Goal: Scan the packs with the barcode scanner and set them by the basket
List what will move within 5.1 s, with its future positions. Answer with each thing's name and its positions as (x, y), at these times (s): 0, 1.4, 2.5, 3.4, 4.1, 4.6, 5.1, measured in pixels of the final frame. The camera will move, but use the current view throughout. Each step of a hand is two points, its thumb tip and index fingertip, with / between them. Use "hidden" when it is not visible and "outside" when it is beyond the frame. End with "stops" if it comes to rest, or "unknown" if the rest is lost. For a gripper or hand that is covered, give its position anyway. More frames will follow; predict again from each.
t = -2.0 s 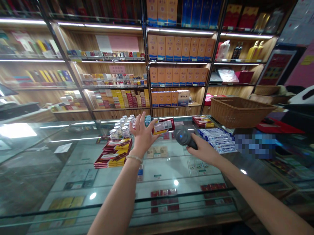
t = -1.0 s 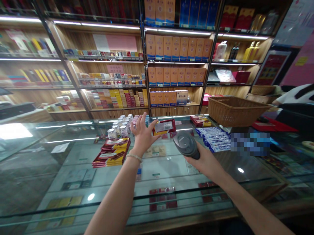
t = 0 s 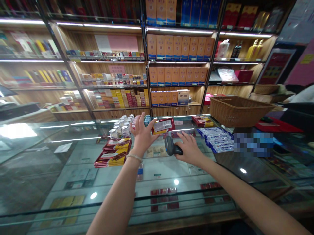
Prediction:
red and yellow snack pack: (163, 126) (169, 126) (174, 128) (172, 126) (176, 127) (175, 125) (179, 122)
left hand: (159, 134)/(155, 121) (164, 135)/(159, 121) (168, 131)/(166, 128) (161, 127)/(162, 130) (165, 136)/(163, 120) (165, 134)/(161, 123) (169, 131)/(166, 121)
right hand: (177, 155)/(175, 146) (177, 132)/(176, 118) (171, 135)/(172, 122) (178, 132)/(180, 120) (180, 133)/(182, 121) (181, 129)/(184, 117) (186, 126)/(186, 118)

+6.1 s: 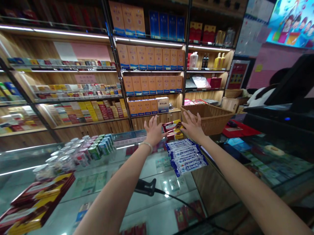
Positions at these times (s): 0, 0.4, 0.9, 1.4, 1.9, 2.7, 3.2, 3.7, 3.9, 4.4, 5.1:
red and yellow snack pack: (172, 127) (173, 130) (172, 130) (172, 130) (172, 135) stops
left hand: (167, 133)/(163, 126) (169, 137)/(165, 131) (171, 136)/(166, 133) (171, 136)/(166, 131) (162, 135)/(158, 123) (118, 151)/(116, 137) (107, 164)/(106, 148) (99, 162)/(97, 146) (84, 165)/(83, 148) (21, 189)/(22, 170) (27, 203)/(25, 200)
right hand: (182, 128)/(181, 125) (181, 132)/(181, 129) (181, 134)/(181, 130) (180, 134)/(179, 128) (172, 133)/(170, 122) (135, 147)/(136, 133) (130, 158)/(133, 143) (121, 161)/(124, 145) (108, 165)/(113, 148) (69, 183)/(79, 161) (54, 200)/(76, 175)

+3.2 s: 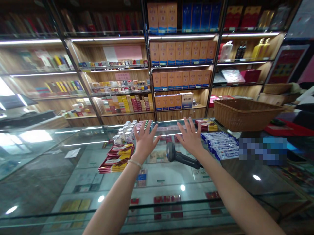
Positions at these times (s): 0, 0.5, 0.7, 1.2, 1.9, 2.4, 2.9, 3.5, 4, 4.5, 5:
red and yellow snack pack: (121, 149) (121, 149) (121, 149) (121, 149) (121, 149) (122, 152) (129, 139) (154, 130) (172, 128) (175, 129) (173, 136)
left hand: (160, 136)/(157, 126) (156, 133)/(153, 122) (148, 133)/(145, 122) (116, 141)/(114, 131) (114, 153)/(110, 151) (116, 155)/(112, 154) (123, 144)/(117, 145) (149, 137)/(143, 132) (167, 134)/(161, 131) (168, 137)/(160, 125) (171, 141)/(169, 130)
right hand: (176, 134)/(178, 123) (171, 135)/(172, 124) (163, 137)/(164, 125) (140, 143)/(142, 131) (127, 155)/(135, 143) (126, 156)/(135, 147) (136, 145)/(141, 132) (162, 135)/(165, 123) (181, 134)/(183, 123) (182, 137)/(186, 125) (178, 142)/(179, 129)

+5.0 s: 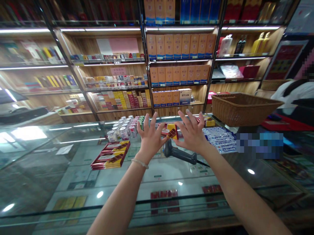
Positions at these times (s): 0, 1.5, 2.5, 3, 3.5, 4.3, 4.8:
red and yellow snack pack: (168, 131) (171, 131) (163, 125) (162, 127) (159, 127) stops
gray handheld barcode scanner: (178, 153) (178, 153) (178, 153) (172, 150) (180, 138) (178, 143) (179, 142)
left hand: (167, 136)/(165, 125) (170, 141)/(160, 118) (158, 133)/(154, 121) (156, 135)/(154, 123) (154, 135)/(151, 124) stops
right hand: (174, 137)/(175, 124) (178, 135)/(179, 122) (172, 140)/(179, 118) (169, 159)/(174, 144) (181, 145)/(180, 136) (178, 155)/(177, 144) (179, 153)/(180, 141)

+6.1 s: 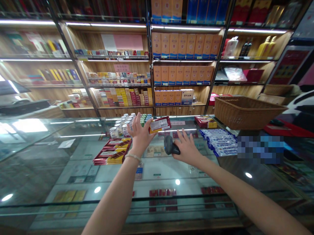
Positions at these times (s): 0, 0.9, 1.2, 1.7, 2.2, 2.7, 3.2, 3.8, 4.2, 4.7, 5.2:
red and yellow snack pack: (160, 124) (165, 127) (166, 127) (168, 126) (174, 122) (170, 129) (168, 130) (168, 128) stops
gray handheld barcode scanner: (173, 148) (178, 151) stops
left hand: (157, 132)/(152, 121) (158, 135)/(156, 122) (159, 135)/(157, 122) (160, 134)/(159, 118) (159, 129)/(158, 121) (171, 134)/(168, 131) (165, 130)/(166, 134) (158, 126)/(158, 131) (162, 132)/(156, 119) (159, 134)/(157, 121) (158, 134)/(156, 121)
right hand: (174, 154)/(174, 145) (177, 132)/(177, 117) (176, 132)/(175, 118) (176, 133)/(178, 119) (176, 131)/(180, 117) (171, 136)/(170, 125) (167, 136)/(168, 123) (178, 133)/(180, 120) stops

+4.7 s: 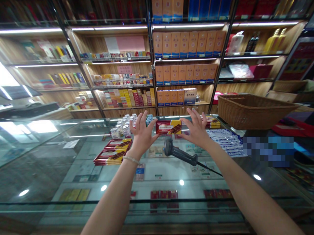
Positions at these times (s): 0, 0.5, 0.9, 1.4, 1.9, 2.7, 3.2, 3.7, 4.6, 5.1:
red and yellow snack pack: (168, 127) (168, 126) (167, 127) (167, 127) (174, 111) (195, 107) (204, 111) (205, 114) stops
left hand: (158, 134)/(156, 121) (158, 135)/(156, 122) (157, 135)/(155, 122) (157, 136)/(155, 123) (165, 121)/(162, 108) (189, 113)/(186, 105) (199, 115)/(195, 110) (201, 117)/(196, 114) (204, 116)/(199, 115) (205, 118)/(199, 115)
right hand: (179, 132)/(180, 121) (179, 131)/(180, 118) (178, 132)/(178, 122) (178, 132)/(178, 124) (185, 116)/(184, 110) (207, 110)/(204, 106) (214, 111)/(212, 110) (214, 114)/(210, 114) (209, 117)/(210, 114) (210, 118)/(210, 115)

